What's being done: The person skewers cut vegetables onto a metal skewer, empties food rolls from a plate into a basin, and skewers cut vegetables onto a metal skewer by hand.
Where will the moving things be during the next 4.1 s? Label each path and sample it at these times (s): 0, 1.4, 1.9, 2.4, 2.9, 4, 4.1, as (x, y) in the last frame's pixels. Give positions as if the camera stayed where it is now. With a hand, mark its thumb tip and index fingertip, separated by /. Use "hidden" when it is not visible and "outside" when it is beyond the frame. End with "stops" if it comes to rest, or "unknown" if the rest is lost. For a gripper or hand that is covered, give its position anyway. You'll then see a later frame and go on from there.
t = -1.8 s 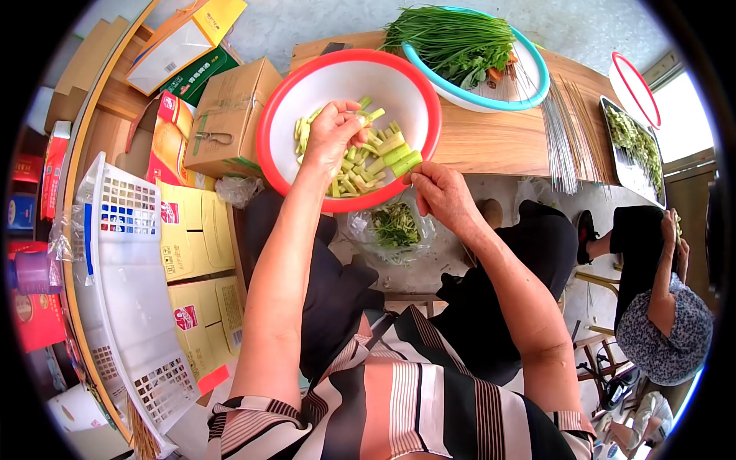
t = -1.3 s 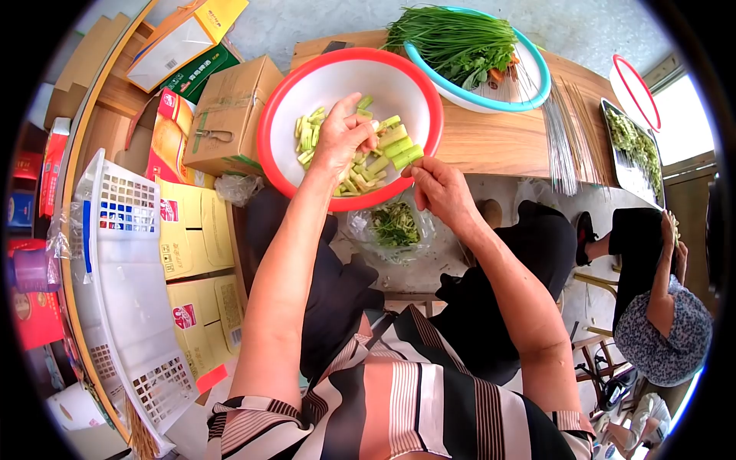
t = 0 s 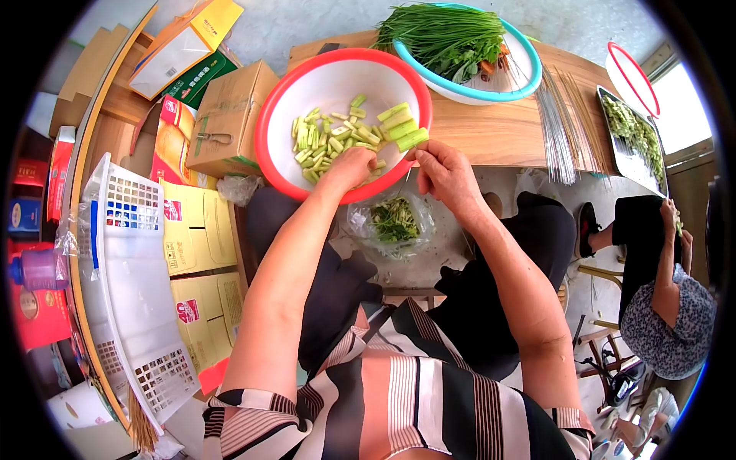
metal skewer with green vegetable pieces: (412, 143) (400, 152) (393, 152) stops
thin green vegetable piece: (392, 112) (379, 121) stops
left hand: (365, 173)/(371, 166) (348, 109)/(351, 111) (339, 104)/(342, 107) (338, 105)/(343, 107) (338, 105)/(343, 107) (345, 111)/(350, 114) (345, 111)/(350, 115)
right hand: (421, 155)/(411, 163) (412, 163)/(405, 172) (405, 162)/(398, 170) stops

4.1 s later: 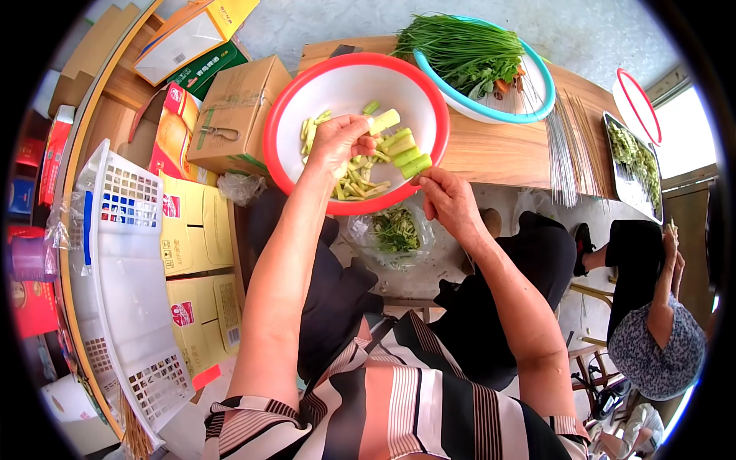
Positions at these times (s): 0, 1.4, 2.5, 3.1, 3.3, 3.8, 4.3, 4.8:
metal skewer with green vegetable pieces: (413, 168) (394, 149) (394, 141) (368, 131) (390, 126) (352, 118) (348, 119) (338, 134)
thin green vegetable piece: (397, 136) (360, 111) hidden hidden hidden hidden hidden hidden
thick green vegetable piece: (384, 120) (353, 102) (350, 97) (344, 88) (367, 85) (306, 79) (316, 78) (321, 98)
left hand: (367, 120)/(371, 124) (341, 104)/(347, 104) (316, 100)/(326, 96) (309, 101)/(336, 104) (355, 115)/(370, 114) (348, 120)/(354, 118) (347, 119)/(353, 115) (339, 129)/(345, 125)
right hand: (425, 181)/(416, 187) (423, 181)/(420, 176) (423, 176)/(421, 168) (408, 163)/(406, 162) (416, 159)/(415, 158) (414, 154)/(410, 153) (591, 264)/(581, 259) (495, 359)/(488, 361)

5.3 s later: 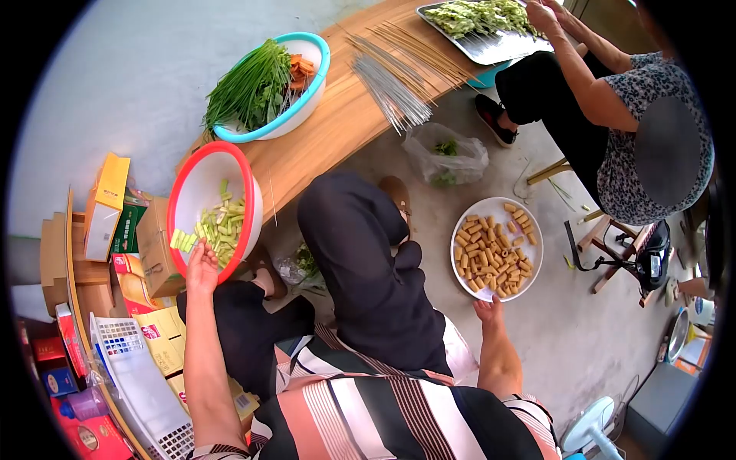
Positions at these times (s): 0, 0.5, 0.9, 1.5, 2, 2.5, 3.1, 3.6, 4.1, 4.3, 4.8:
white floral plate: (497, 248) (499, 248) (492, 238) (451, 197) (337, 133) (240, 148) (218, 152) (186, 135) (173, 184) (161, 195) (149, 197)
pile of tan food rolls: (493, 252) (495, 250) (487, 242) (452, 202) (343, 144) (238, 160) (214, 197) (219, 217) stops
thick green vegetable piece: (176, 238) (175, 235) (177, 238) (178, 222) hidden hidden hidden hidden hidden hidden hidden
left hand: (199, 244)/(202, 239) (197, 241)/(202, 235) (199, 245)/(204, 239) (197, 237)/(203, 232) (214, 232)/(218, 231) (203, 240)/(207, 237) (190, 238)/(193, 231) (188, 235)/(191, 227) (169, 241)/(176, 225) (157, 253)/(161, 238) (156, 254)/(159, 244)
right hand: (495, 296)/(487, 295) (482, 289)/(484, 286) (482, 291)/(485, 275) (483, 283)/(480, 254) (425, 216)/(418, 177) (284, 146)/(293, 133) (200, 118)/(212, 119) (164, 123)/(177, 113) (190, 132)/(193, 140) (251, 155)/(253, 165) (284, 122)/(299, 129)

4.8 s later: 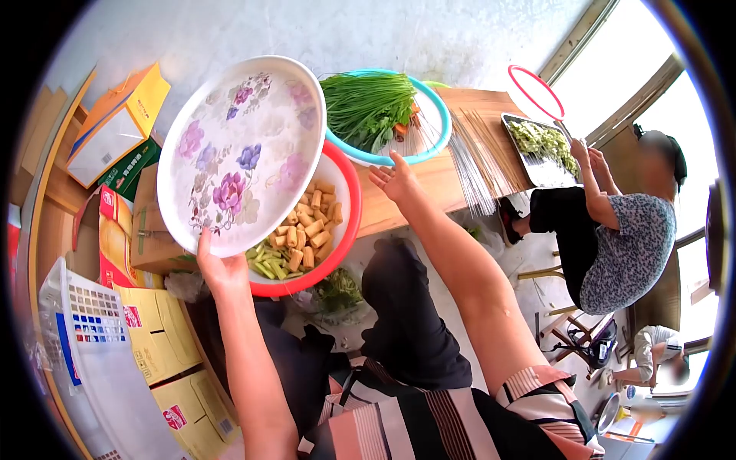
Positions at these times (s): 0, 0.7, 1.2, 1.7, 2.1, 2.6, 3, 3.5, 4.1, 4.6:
white floral plate: (241, 155) (244, 147) (249, 155) (251, 146) (313, 130) (413, 143) (419, 161) (413, 161) (407, 161) (407, 161)
blue-rimmed basin of chives: (385, 116) (398, 124) (507, 231) (514, 355) (502, 365) (493, 364) stops
left hand: (206, 228)/(206, 213) (205, 220)/(207, 206) (208, 223)/(211, 210) (202, 209)/(205, 196) (243, 187)/(247, 175) (357, 163)/(359, 155) (379, 175)/(377, 173) (375, 182)/(371, 179) (339, 214)/(347, 211) (286, 209)/(293, 204)
right hand: (390, 152)/(389, 161) (415, 166)/(412, 170) (511, 300)/(512, 300) (491, 388)/(489, 388) (475, 391)/(471, 391) (460, 390)/(454, 390) (459, 394)/(452, 395) (454, 391)/(448, 390) (491, 339)/(485, 336) (439, 204)/(433, 212)

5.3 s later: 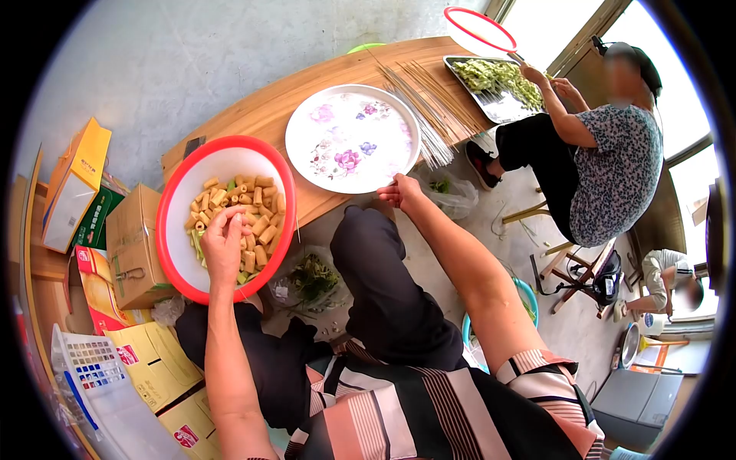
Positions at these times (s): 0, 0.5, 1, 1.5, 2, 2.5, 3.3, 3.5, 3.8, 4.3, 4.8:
metal skewer with green vegetable pieces: hidden hidden (209, 249) (232, 232) (243, 220) (242, 223) (244, 222) (246, 212) (291, 172) (332, 144) (324, 148)
thick green vegetable piece: hidden hidden hidden (208, 181) (212, 171) (205, 182) (206, 181) (211, 174) (265, 121) (317, 117) (311, 123)
left hand: (238, 216)/(242, 210) (212, 235)/(214, 238) (220, 258)/(211, 254) (231, 240)/(221, 238) (220, 217)/(224, 219) (209, 220)/(217, 221) (210, 221)/(215, 219) (207, 218)/(219, 214) stops
right hand: (396, 176)/(387, 183) (398, 159)/(394, 173) (287, 221)/(289, 231) (267, 268)/(269, 271) (276, 272)/(275, 273) (283, 275)/(280, 277) (286, 271)/(282, 275) (287, 264)/(286, 267) (315, 222)/(310, 225) (339, 175)/(336, 177) (327, 183)/(328, 179)

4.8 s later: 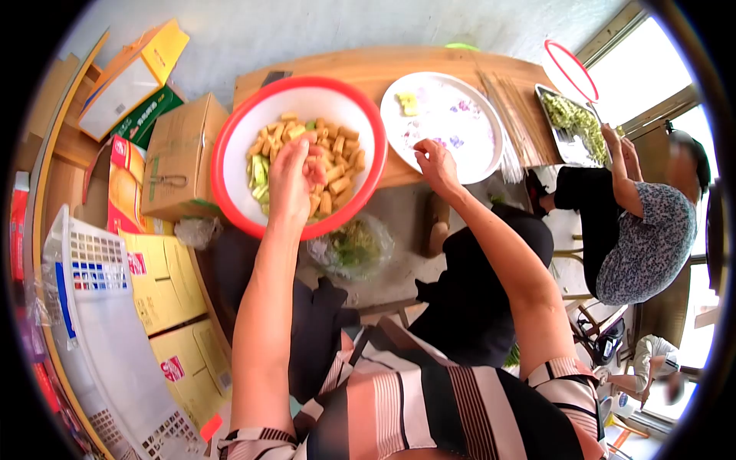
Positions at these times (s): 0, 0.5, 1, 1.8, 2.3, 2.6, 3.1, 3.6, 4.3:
bare metal skewer: hidden (371, 200) (400, 206) (369, 185) (383, 185) (389, 185) stops
left hand: (303, 143)/(313, 139) (295, 144)/(307, 142) (324, 154)/(335, 151) (368, 192)/(366, 206) (321, 210)/(316, 168) (337, 176)/(330, 150) (299, 178)/(281, 166) (326, 203)/(317, 167) (356, 174)/(363, 158)
right hand: (416, 158)/(416, 154) (363, 199)/(363, 205) (394, 239)/(393, 244) (380, 164)/(372, 172) (386, 161)/(378, 171) stops

